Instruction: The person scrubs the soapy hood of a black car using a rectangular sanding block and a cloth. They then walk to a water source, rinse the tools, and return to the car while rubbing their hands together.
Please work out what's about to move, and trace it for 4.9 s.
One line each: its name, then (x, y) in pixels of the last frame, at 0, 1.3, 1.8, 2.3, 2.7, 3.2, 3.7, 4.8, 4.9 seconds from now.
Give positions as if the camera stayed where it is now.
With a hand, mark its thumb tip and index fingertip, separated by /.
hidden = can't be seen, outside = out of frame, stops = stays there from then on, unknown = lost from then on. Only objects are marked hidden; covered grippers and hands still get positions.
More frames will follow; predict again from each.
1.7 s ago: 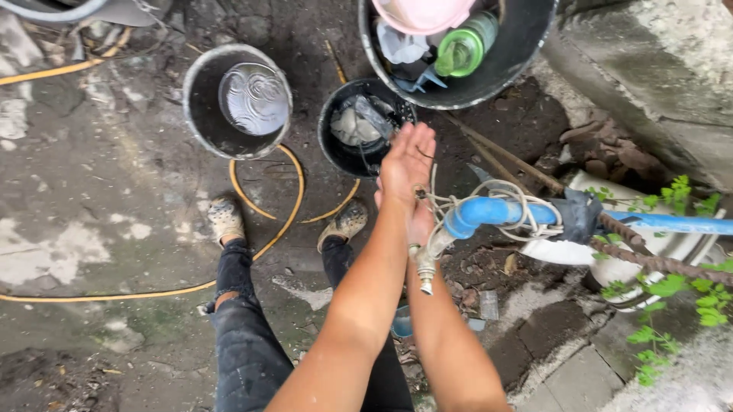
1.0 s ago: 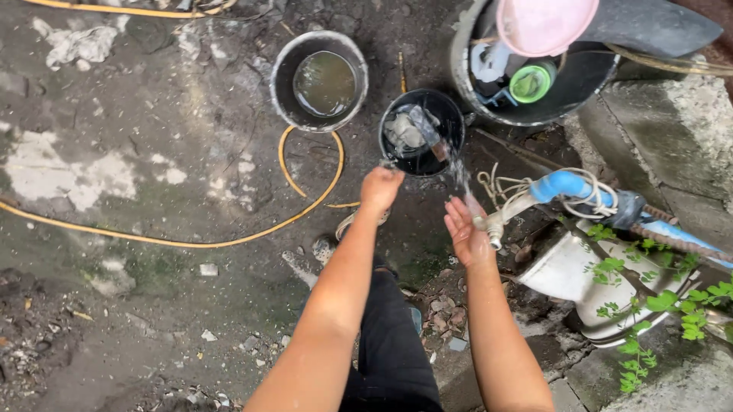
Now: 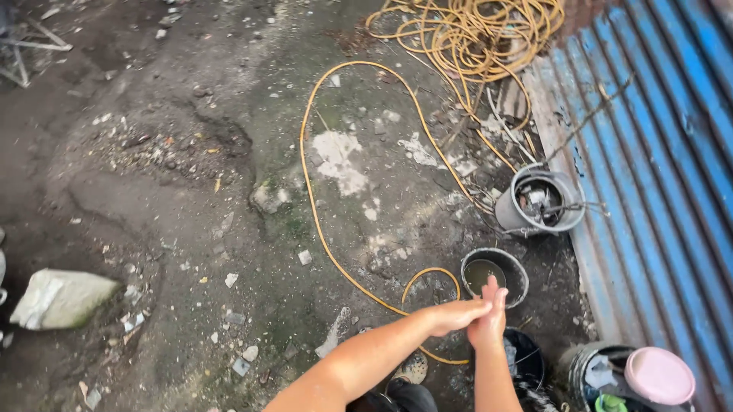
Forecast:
left hand: (488, 306)/(492, 306) (277, 316)/(276, 317) (259, 317)/(261, 322) (214, 288)/(222, 298) (226, 295)/(234, 301) (129, 262)/(139, 267) (71, 239)/(81, 245) outside outside
right hand: (503, 290)/(490, 280) (374, 203)/(385, 211) unknown

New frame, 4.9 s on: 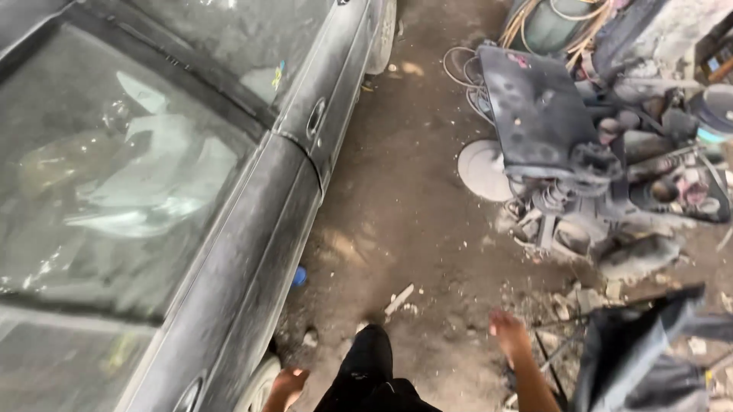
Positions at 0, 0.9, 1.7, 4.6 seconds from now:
left hand: (311, 370)/(307, 371) (377, 108)/(371, 112) outside outside
right hand: (496, 326)/(491, 313) (462, 118)/(465, 123) (486, 18)/(480, 25) outside

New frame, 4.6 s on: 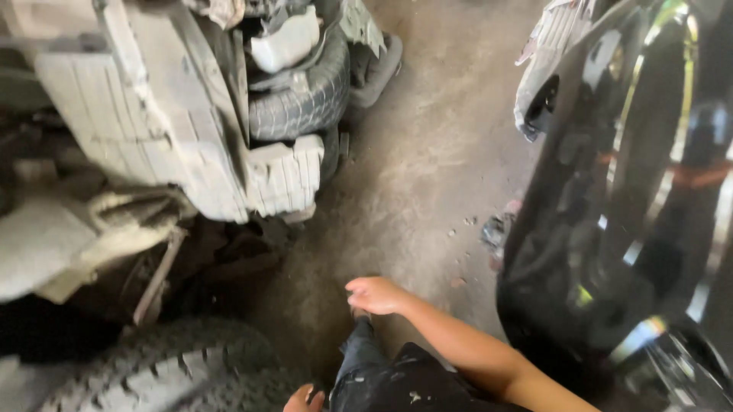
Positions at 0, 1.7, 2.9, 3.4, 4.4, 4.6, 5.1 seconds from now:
left hand: (324, 394)/(312, 386) outside outside outside outside outside outside
right hand: (354, 301)/(351, 287) outside outside outside outside outside outside

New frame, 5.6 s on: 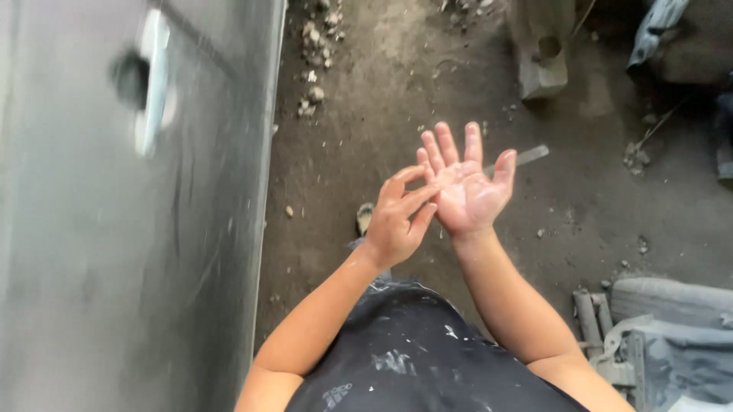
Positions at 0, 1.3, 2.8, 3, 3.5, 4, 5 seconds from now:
left hand: (432, 205)/(435, 182) outside outside outside outside outside outside
right hand: (518, 152)/(474, 118) outside outside outside outside outside outside

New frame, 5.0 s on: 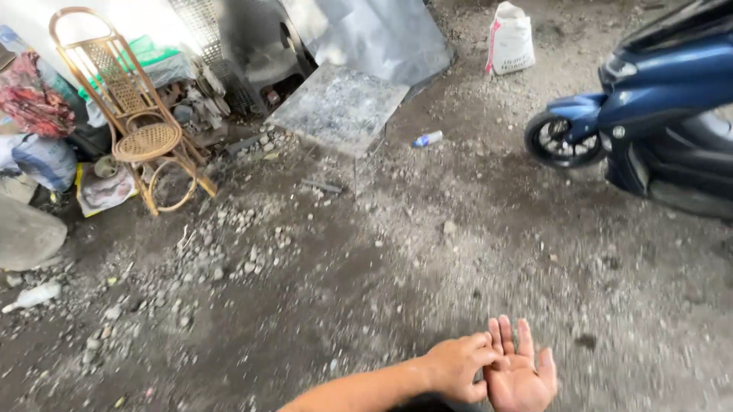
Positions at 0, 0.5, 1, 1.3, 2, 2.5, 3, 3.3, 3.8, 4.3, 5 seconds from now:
left hand: (487, 391)/(501, 370) (516, 202)/(518, 185) (554, 111)/(558, 110) (552, 48)/(553, 43) outside outside outside outside outside outside outside
right hand: (554, 354)/(523, 324) (551, 163)/(521, 164) (590, 104)/(571, 92) (575, 29)/(555, 38) outside outside outside outside outside stops

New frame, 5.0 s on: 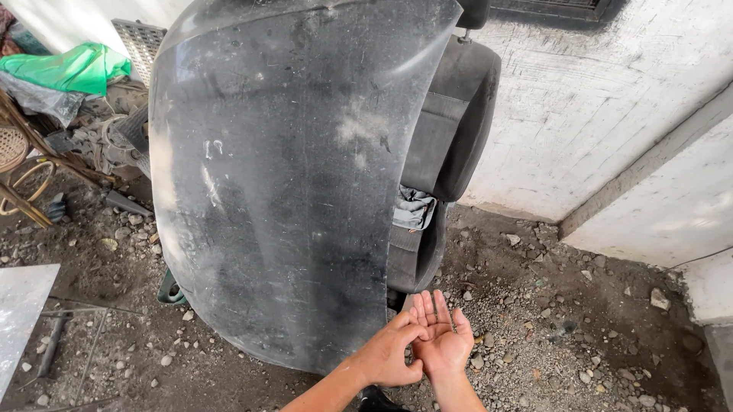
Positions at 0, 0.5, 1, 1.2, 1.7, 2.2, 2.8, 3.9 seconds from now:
left hand: (417, 365)/(424, 340) (415, 358)/(426, 336) (418, 358)/(430, 334) (416, 354)/(427, 336) (412, 356)/(423, 339) (369, 361)/(370, 335) (265, 383)/(261, 352) (257, 355)/(253, 325)
right hand: (458, 308)/(435, 292) (462, 306)/(439, 290) (465, 305)/(442, 288) (464, 307)/(441, 290) (459, 307)/(437, 291) (403, 295)/(379, 285) (300, 305)/(279, 296) (298, 282)/(277, 271)

